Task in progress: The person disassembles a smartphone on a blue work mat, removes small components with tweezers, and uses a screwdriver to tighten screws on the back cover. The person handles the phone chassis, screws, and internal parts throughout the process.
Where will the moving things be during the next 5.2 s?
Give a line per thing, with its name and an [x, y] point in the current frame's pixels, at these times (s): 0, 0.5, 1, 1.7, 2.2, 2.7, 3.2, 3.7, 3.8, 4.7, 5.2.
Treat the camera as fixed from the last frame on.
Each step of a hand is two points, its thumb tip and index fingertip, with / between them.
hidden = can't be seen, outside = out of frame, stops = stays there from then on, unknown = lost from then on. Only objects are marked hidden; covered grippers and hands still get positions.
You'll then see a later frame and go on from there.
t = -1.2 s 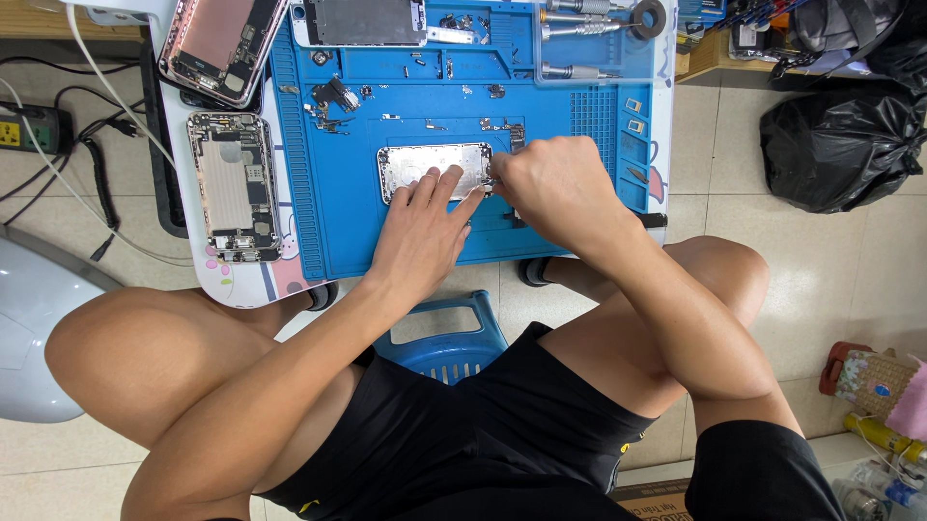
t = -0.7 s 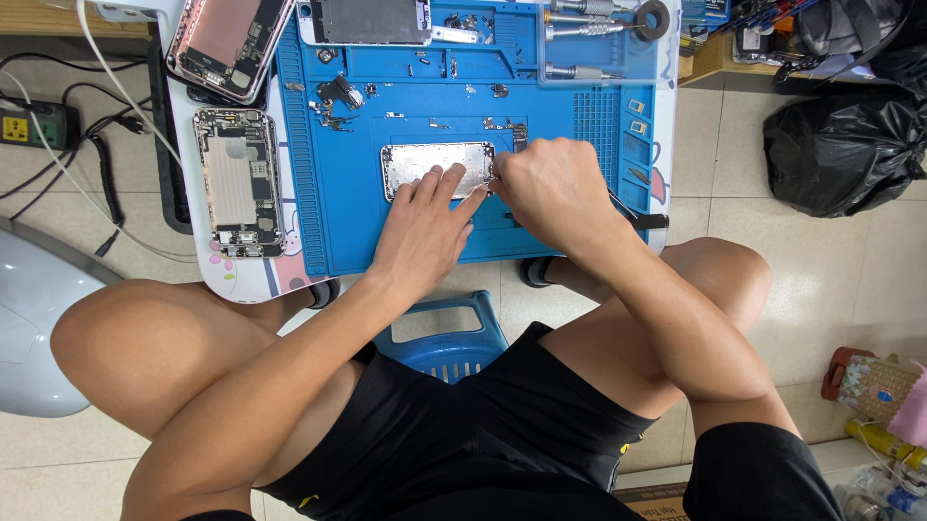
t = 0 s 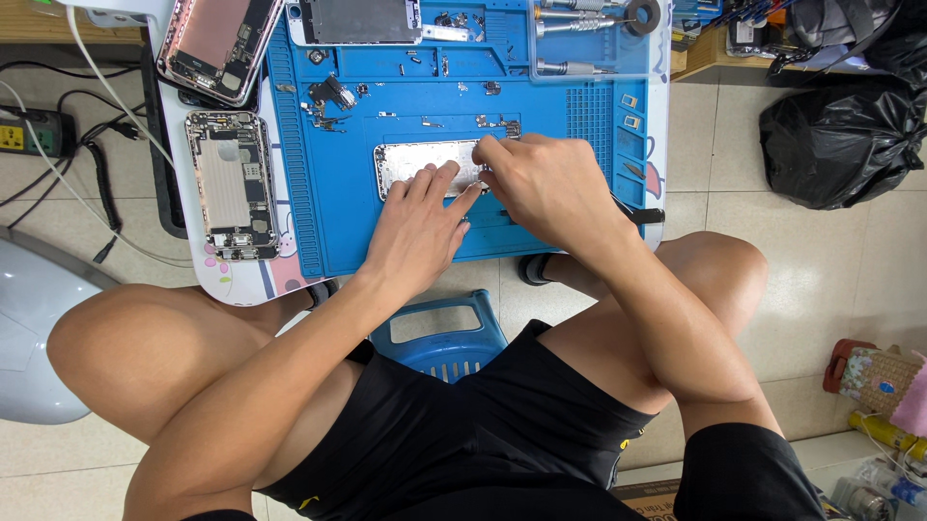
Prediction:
blue precision screwdriver: hidden hidden hidden [581, 157] [579, 173] [571, 178] [561, 177] [582, 169] [588, 167] [613, 179] [605, 179]
left hand: [464, 222]/[476, 191] [465, 223]/[477, 192] [465, 223]/[477, 192] [464, 223]/[477, 186] [466, 216]/[477, 181] [466, 219]/[474, 187] [466, 218]/[475, 186] [414, 195]/[412, 194] [388, 192]/[379, 200] [370, 235]/[366, 234] [372, 224]/[371, 234]
right hand: [493, 166]/[491, 164] [487, 163]/[488, 163] [493, 166]/[488, 165] [568, 149]/[561, 130] [567, 164]/[567, 143] [547, 170]/[548, 146] [543, 170]/[544, 145] [548, 162]/[557, 156] [556, 157]/[569, 156] [611, 144]/[568, 172] [603, 145]/[562, 174]

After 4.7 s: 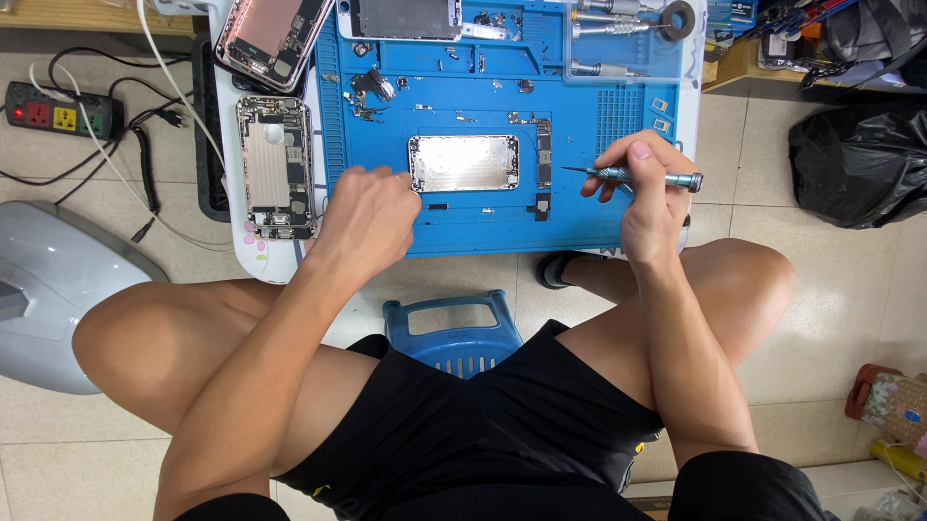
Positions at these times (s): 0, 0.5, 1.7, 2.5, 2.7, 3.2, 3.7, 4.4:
blue precision screwdriver: [640, 177] [633, 177] [620, 161] [609, 176] [609, 175] [609, 174] [612, 171] [604, 155]
left hand: [398, 225]/[395, 224] [400, 215]/[399, 224] [519, 152]/[530, 159] [523, 161]/[530, 158] [524, 162]/[531, 159] [526, 163]/[535, 160] [524, 160]/[533, 154] [490, 203]/[495, 186]
right hand: [640, 142]/[596, 169] [633, 143]/[590, 171] [581, 158]/[581, 149] [559, 170]/[564, 164] [559, 170]/[564, 164] [558, 169]/[563, 163] [563, 163]/[565, 160] [563, 143]/[560, 149]

